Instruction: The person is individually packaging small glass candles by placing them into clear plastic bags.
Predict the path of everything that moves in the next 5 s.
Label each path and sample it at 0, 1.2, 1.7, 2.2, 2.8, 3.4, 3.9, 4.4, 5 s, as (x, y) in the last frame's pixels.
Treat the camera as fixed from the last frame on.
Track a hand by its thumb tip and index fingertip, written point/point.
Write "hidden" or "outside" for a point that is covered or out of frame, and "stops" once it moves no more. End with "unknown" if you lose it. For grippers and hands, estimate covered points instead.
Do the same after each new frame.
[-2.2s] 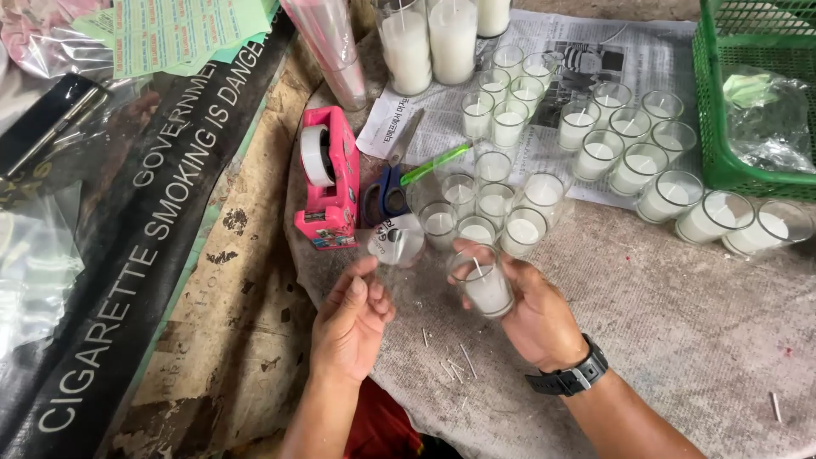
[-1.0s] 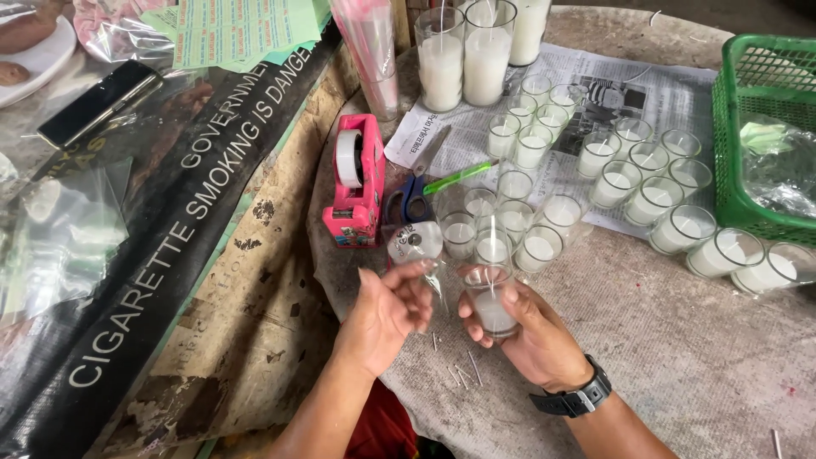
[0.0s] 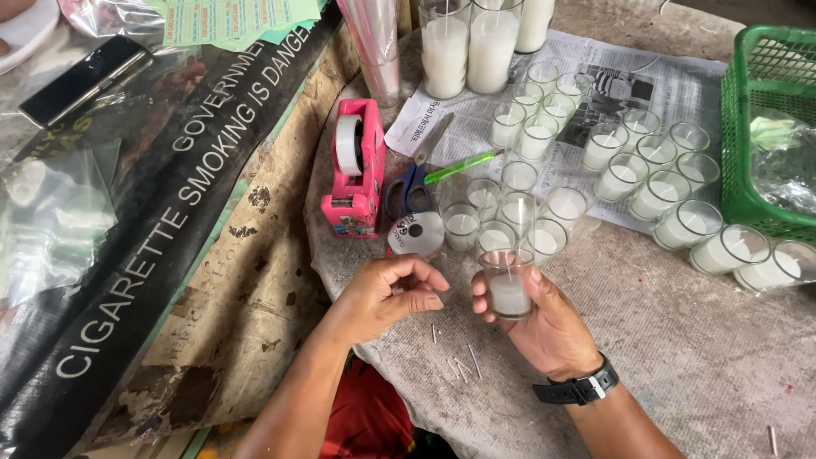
small glass candle: (507, 286) (495, 290) (494, 289) (501, 285) (493, 275) (506, 270) (508, 279) (511, 279) (502, 274)
left hand: (442, 304)/(442, 291) (469, 289)/(457, 282) (483, 303)/(463, 294) (485, 294)/(467, 303) (483, 290)/(467, 296) (237, 275)/(253, 290) (183, 267)/(170, 239) (346, 184)/(343, 192) (343, 226)/(345, 229)
right hand: (531, 271)/(486, 265) (523, 290)/(486, 261) (498, 297)/(475, 257) (525, 273)/(487, 263) (487, 307)/(478, 265) (504, 292)/(498, 247) (503, 297)/(502, 245) (506, 298)/(503, 249) (497, 297)/(495, 246)

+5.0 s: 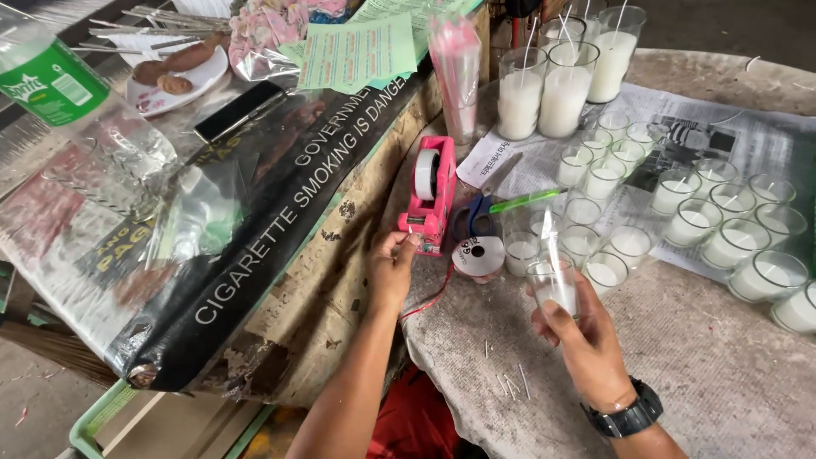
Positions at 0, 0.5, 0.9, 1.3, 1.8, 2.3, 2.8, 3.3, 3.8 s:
small glass candle: (553, 288) (534, 302) (539, 294) (546, 297) (553, 298) (555, 309) (554, 312) (510, 308) (508, 276)
clear plastic bag: (541, 251) (525, 265) (526, 255) (528, 260) (533, 258) (536, 269) (539, 268) (510, 285) (510, 257)
left hand: (415, 236)/(416, 240) (443, 295)/(445, 298) (525, 303)/(507, 309) (528, 302)/(507, 306) (542, 307)/(514, 308) (552, 323)/(514, 311) (532, 325)/(517, 311) (528, 339)/(508, 288) (504, 296)/(480, 253)
right hand: (547, 306)/(549, 264) (536, 313)/(527, 274) (529, 314)/(533, 269) (537, 309)/(543, 266) (558, 303)/(540, 270) (578, 304)/(536, 288) (590, 299)/(523, 309) (585, 310)/(570, 277) (723, 270)/(694, 242)

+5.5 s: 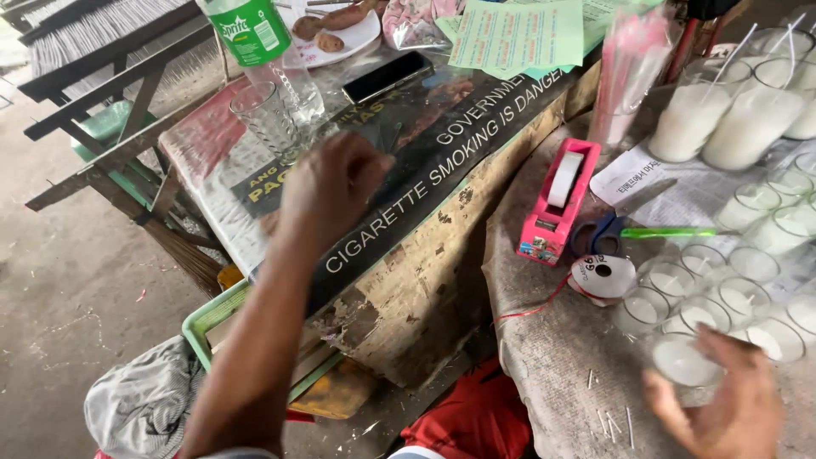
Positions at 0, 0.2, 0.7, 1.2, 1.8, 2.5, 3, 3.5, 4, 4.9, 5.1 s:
small glass candle: (685, 362) (681, 365) (728, 367) (715, 366) (716, 368) (726, 362) (772, 368) (720, 358) (707, 356) stops
clear plastic bag: hidden (347, 167) (346, 158) (343, 173) (339, 156) (354, 139) (516, 231) (679, 324) (668, 321) (661, 320) (660, 321)
left hand: (386, 164)/(373, 171) (384, 167)/(347, 184) (353, 172)/(352, 184) (368, 156)/(345, 168) (335, 128)/(312, 145) (334, 109)/(351, 111) (757, 454)/(757, 455) (637, 276)/(638, 277) (588, 254)/(608, 272) (599, 286)/(588, 279) (592, 286)/(584, 281)
right hand: (658, 380)/(707, 334) (645, 383)/(698, 329) (685, 378)/(759, 336) (676, 379)/(742, 332) (674, 380)/(741, 334) (716, 371)/(722, 337) (772, 387)/(741, 335) outside/(684, 314) (725, 370)/(688, 311) (727, 375)/(688, 311) (728, 376)/(694, 311)

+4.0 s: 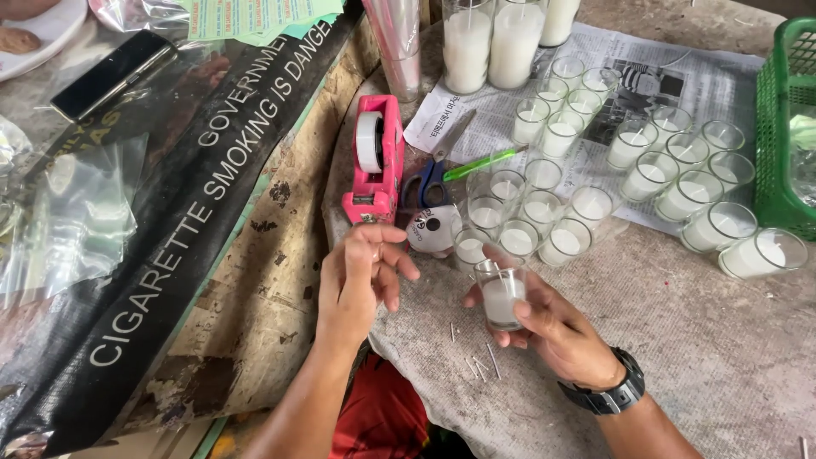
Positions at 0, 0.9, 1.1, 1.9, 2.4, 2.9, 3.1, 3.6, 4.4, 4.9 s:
small glass candle: (502, 296) (498, 301) (499, 300) (475, 315) (482, 316) (477, 311) (481, 309) (480, 312) (492, 328) (488, 328)
clear plastic bag: (465, 274) (462, 273) (463, 273) (427, 305) (461, 317) (457, 306) (460, 302) (458, 306) (484, 330) (471, 335)
left hand: (363, 240)/(405, 241) (400, 260)/(390, 255) (396, 262)/(388, 257) (358, 261)/(350, 250) (362, 225)/(352, 217) (363, 173)/(362, 178) (358, 189)/(360, 194) (347, 237)/(350, 237) (505, 318)/(501, 317) (482, 332)/(499, 311)
right hand: (517, 305)/(487, 250) (519, 310)/(486, 251) (520, 311)/(491, 248) (469, 342)/(483, 273) (488, 323)/(467, 272) (488, 317)/(468, 271) (491, 312)/(473, 266) (488, 318)/(462, 268) (487, 340)/(468, 277) (477, 347)/(460, 293)

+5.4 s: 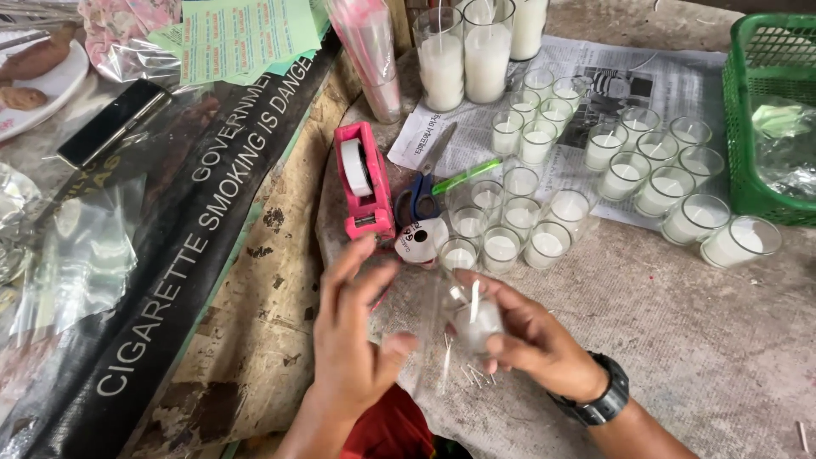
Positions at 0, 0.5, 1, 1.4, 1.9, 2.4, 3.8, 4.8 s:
small glass candle: (478, 326) (495, 315) (497, 307) (507, 300) (501, 303) (483, 305) (500, 290) (489, 283)
clear plastic bag: (446, 325) (462, 297) (467, 276) (487, 262) (476, 276) (472, 267) (488, 249) (478, 246)
left hand: (416, 341)/(400, 266) (421, 316)/(445, 323) (385, 282)/(392, 288) (412, 305)/(404, 310) (422, 303)/(414, 304) (422, 301)/(409, 298) (478, 318)/(464, 316) (477, 299)/(468, 309)
right hand: (484, 345)/(462, 278) (512, 337)/(480, 263) (524, 307)/(474, 285) (543, 283)/(478, 277) (546, 286)/(467, 284) (510, 307)/(460, 287) (507, 300)/(486, 259) (481, 313)/(488, 245)

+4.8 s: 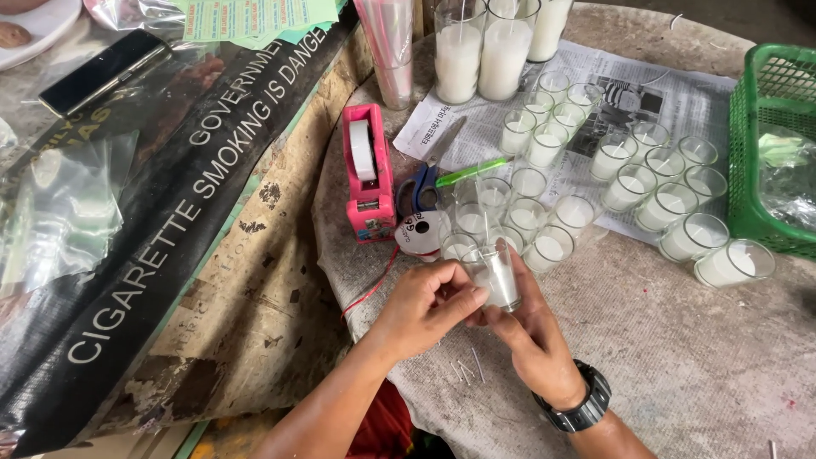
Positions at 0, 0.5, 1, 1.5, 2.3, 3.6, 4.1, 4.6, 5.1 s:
small glass candle: (498, 280) (499, 286) (511, 279) (515, 275) (507, 276) (524, 283) (522, 291) (671, 238) (605, 245)
clear plastic bag: (491, 242) (476, 252) (495, 235) (497, 235) (491, 236) (503, 248) (502, 250) (685, 195) (617, 222)
left hand: (487, 296)/(475, 305) (481, 302)/(465, 309) (362, 192)/(355, 201) (365, 223)/(367, 229) (469, 311)/(453, 312) (512, 305)/(489, 305) (527, 318)/(490, 299) (508, 330)/(485, 325) (493, 330)/(479, 330)
right hand: (489, 311)/(500, 242) (500, 312)/(501, 251) (512, 305)/(515, 248) (514, 300)/(518, 245) (508, 302)/(510, 245) (535, 294)/(512, 262) (559, 285)/(502, 301) (692, 254)/(667, 233) (591, 256)/(624, 234)

